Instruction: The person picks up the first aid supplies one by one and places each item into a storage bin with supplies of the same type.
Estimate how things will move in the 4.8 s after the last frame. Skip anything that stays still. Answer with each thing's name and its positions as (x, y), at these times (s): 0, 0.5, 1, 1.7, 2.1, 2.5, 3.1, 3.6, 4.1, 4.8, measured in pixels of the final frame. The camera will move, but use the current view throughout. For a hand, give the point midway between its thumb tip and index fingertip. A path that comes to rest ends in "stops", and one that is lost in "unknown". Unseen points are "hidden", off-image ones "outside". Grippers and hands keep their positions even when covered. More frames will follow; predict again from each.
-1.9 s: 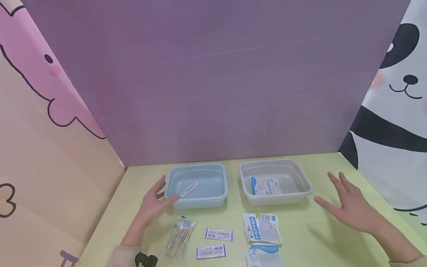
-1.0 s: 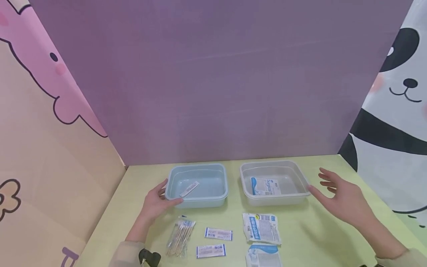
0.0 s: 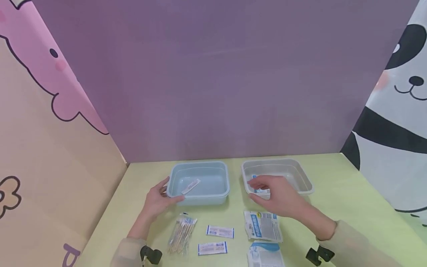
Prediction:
white and blue wrapped bandage: (220, 231) (220, 231) (220, 231) (220, 232) (220, 232) (220, 233) (221, 223) (223, 212) (219, 194) (211, 187)
right hand: (257, 190) (236, 216) (233, 220) (234, 229) (235, 230) (231, 231) (233, 213) (232, 206) (231, 190) (224, 182)

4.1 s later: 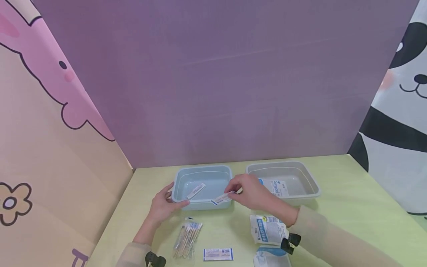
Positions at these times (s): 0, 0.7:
white and blue wrapped bandage: (223, 197) (216, 191)
right hand: (235, 194) (228, 186)

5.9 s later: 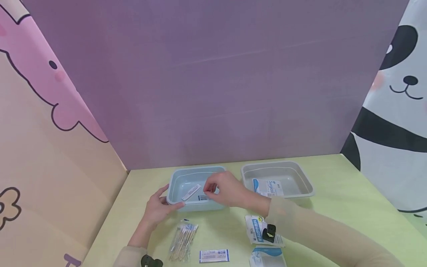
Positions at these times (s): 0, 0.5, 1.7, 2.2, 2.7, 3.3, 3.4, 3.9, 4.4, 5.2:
white and blue wrapped bandage: (214, 256) (214, 256) (214, 256) (214, 256) (213, 258) (213, 248) (213, 245) (214, 235) (213, 229) (212, 212)
right hand: (213, 192) (214, 206) (218, 240) (222, 250) (224, 254) (225, 242) (225, 241) (226, 230) (224, 224) (224, 209)

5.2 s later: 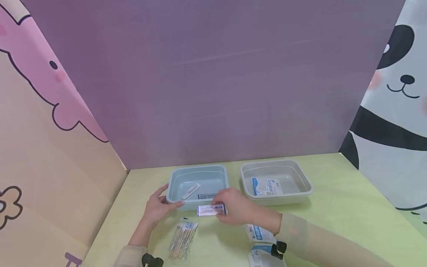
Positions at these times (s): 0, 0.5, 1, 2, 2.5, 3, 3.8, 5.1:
white and blue wrapped bandage: (211, 210) (212, 202) (211, 194) (210, 187) (211, 184) (208, 184) (206, 186) (204, 188)
right hand: (223, 208) (223, 201) (221, 195) (222, 189) (222, 186) (219, 187) (217, 188) (215, 189)

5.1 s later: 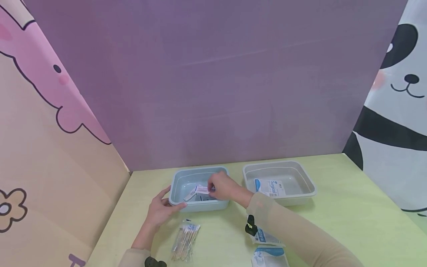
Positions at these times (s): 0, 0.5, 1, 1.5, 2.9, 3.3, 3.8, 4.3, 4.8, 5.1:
clear bag of cotton swabs: (186, 240) (186, 240) (186, 240) (186, 240) (186, 240) (186, 240) (187, 243) (193, 247) stops
right hand: (217, 190) (215, 188) (207, 193) (203, 203) (198, 236) (197, 238) (198, 241) (204, 245) stops

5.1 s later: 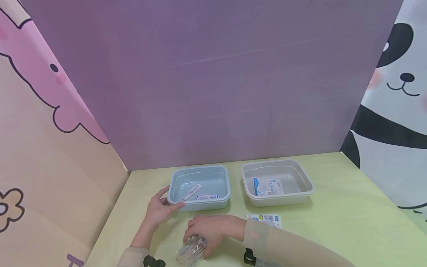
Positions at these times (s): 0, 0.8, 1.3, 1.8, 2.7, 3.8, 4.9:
clear bag of cotton swabs: (193, 248) (199, 238) (202, 224) (201, 204) (204, 190) (205, 185) (203, 186)
right hand: (204, 244) (209, 233) (210, 221) (211, 201) (213, 186) stops

